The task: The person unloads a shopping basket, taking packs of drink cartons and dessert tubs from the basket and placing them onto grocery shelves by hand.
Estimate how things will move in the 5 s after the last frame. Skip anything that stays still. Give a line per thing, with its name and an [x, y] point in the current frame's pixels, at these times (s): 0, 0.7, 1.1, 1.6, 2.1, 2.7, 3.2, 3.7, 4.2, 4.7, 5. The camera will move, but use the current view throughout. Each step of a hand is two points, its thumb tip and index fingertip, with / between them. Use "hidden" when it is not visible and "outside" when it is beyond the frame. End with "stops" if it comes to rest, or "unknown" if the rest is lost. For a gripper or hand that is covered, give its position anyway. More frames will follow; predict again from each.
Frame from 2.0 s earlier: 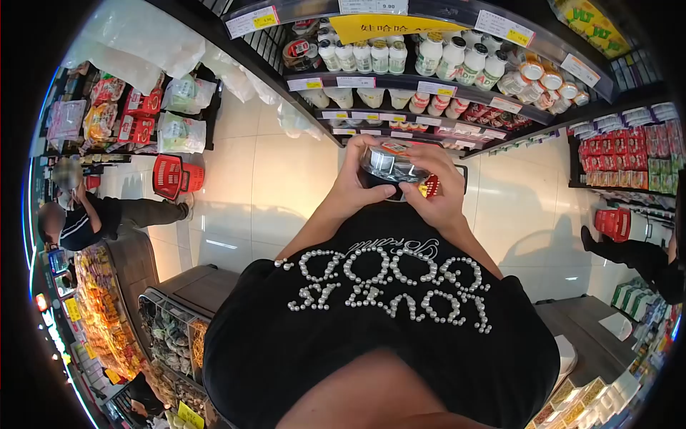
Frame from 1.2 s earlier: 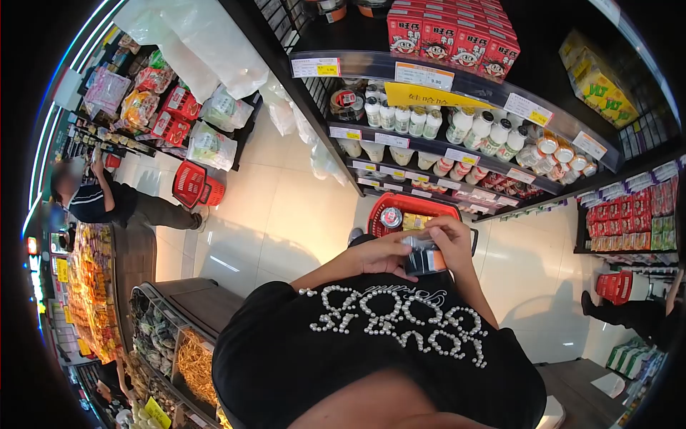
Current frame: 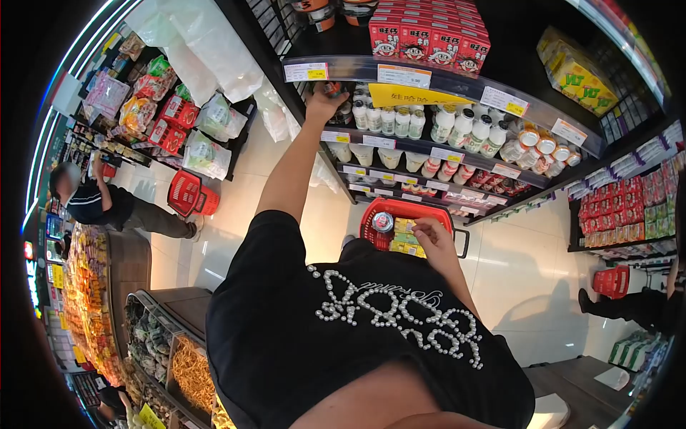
left hand: [347, 95]/[328, 79] [339, 104]/[333, 85] [342, 120]/[338, 99] [382, 256]/[379, 248] [364, 260]/[361, 258] [365, 264]/[364, 264] [336, 285]/[336, 287] [367, 256]/[368, 260] [391, 242]/[392, 246] stops
right hand: [418, 233]/[416, 223] [413, 235]/[411, 226] [411, 235]/[410, 226] [418, 240]/[418, 234] [426, 289]/[427, 292] [419, 292]/[419, 294] [407, 291]/[409, 290] [420, 255]/[429, 248] [426, 248]/[431, 249] stops

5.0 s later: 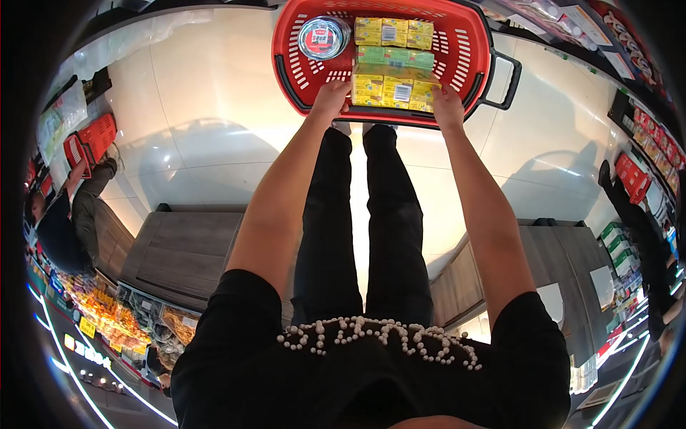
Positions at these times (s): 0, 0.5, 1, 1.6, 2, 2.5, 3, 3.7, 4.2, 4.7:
yellow VLT drink carton pack: [394, 91] [396, 90] [397, 90] [397, 272] outside hidden hidden hidden hidden hidden
left hand: [352, 82]/[352, 88] [358, 58]/[371, 64] [357, 57]/[371, 63] [269, 212]/[320, 210] unknown
right hand: [435, 86]/[439, 85] [432, 70]/[423, 70] [440, 69]/[430, 68] [506, 217]/[451, 207] outside unknown

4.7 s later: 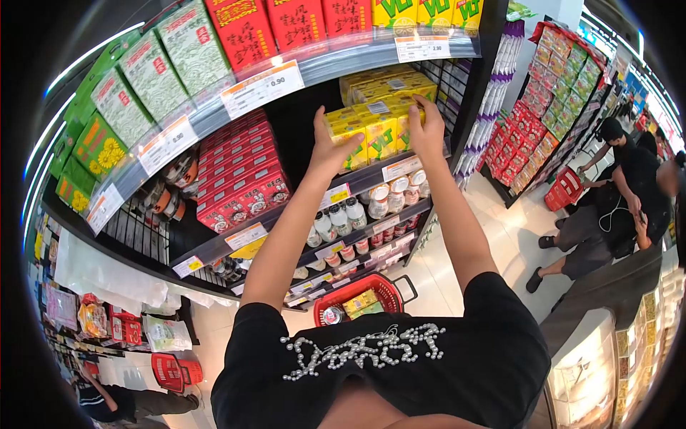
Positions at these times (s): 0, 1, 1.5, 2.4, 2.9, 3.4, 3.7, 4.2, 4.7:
yellow VLT drink carton pack: [375, 131] [415, 122] stops
left hand: [358, 137]/[322, 109] [383, 187]/[391, 171] [326, 380]/[325, 382] [313, 350]/[315, 351] [316, 358]/[319, 360] [375, 359]/[367, 359] [382, 363]/[373, 362] [350, 314]/[347, 318] [356, 314]/[355, 320]
right hand: [412, 109]/[417, 98] [397, 207]/[410, 185] [441, 328]/[447, 331] [401, 318]/[404, 315] [396, 311]/[400, 311] [407, 314]/[408, 311] [391, 318]/[388, 311] [371, 307]/[376, 303] [374, 305]/[377, 307]

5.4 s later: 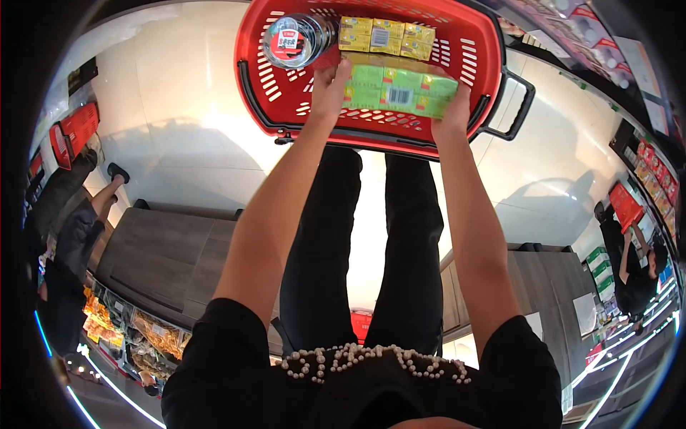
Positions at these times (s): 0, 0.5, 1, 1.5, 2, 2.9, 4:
green drink carton pack: [398, 90] outside outside hidden hidden hidden hidden
left hand: [346, 62]/[349, 75] outside unknown
right hand: [459, 82]/[442, 73] outside unknown

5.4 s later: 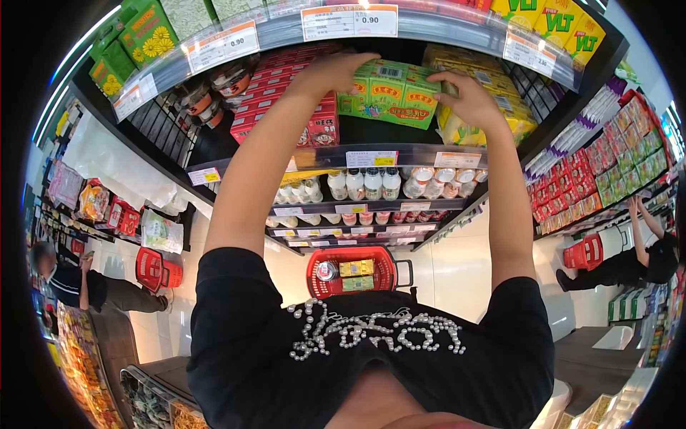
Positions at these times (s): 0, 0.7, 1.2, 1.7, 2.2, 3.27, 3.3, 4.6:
green drink carton pack: [389, 93] [408, 92] [387, 82] [389, 101] [393, 116] stops
left hand: [352, 93]/[377, 59] [429, 57]/[415, 35] [397, 82]/[399, 42] [382, 105]/[421, 75] [415, 161]/[411, 121] [358, 227]/[351, 206] [352, 234]/[346, 215] [350, 342]/[342, 337]
right hand: [438, 96]/[432, 78] [443, 91]/[438, 74] [442, 85]/[445, 64] [453, 75]/[454, 62] [439, 95]/[446, 85] [388, 222]/[397, 199] [385, 233]/[393, 210] [362, 283]/[359, 275]

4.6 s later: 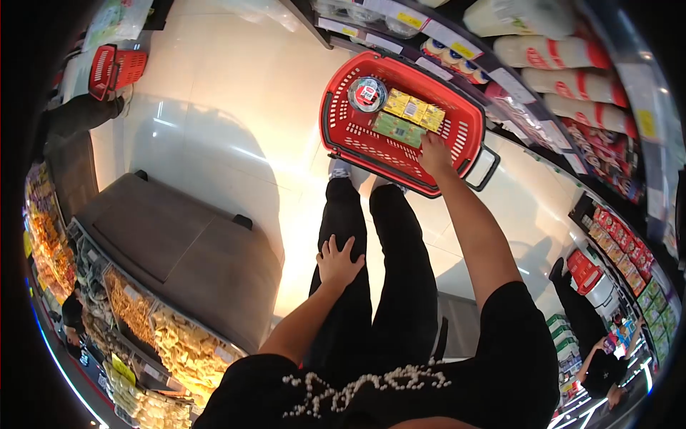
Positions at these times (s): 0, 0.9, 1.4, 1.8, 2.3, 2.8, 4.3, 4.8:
yellow VLT drink carton pack: [414, 109] [405, 112] [406, 164] [378, 387] outside hidden hidden hidden
left hand: [360, 258]/[349, 238] [342, 252]/[338, 244] [341, 255]/[336, 246] [319, 279]/[334, 275] outside/[356, 412] unknown
right hand: [423, 153]/[423, 135] [417, 123]/[421, 102] [430, 183]/[432, 146] [422, 416]/[396, 366] [470, 426]/[434, 417] unknown

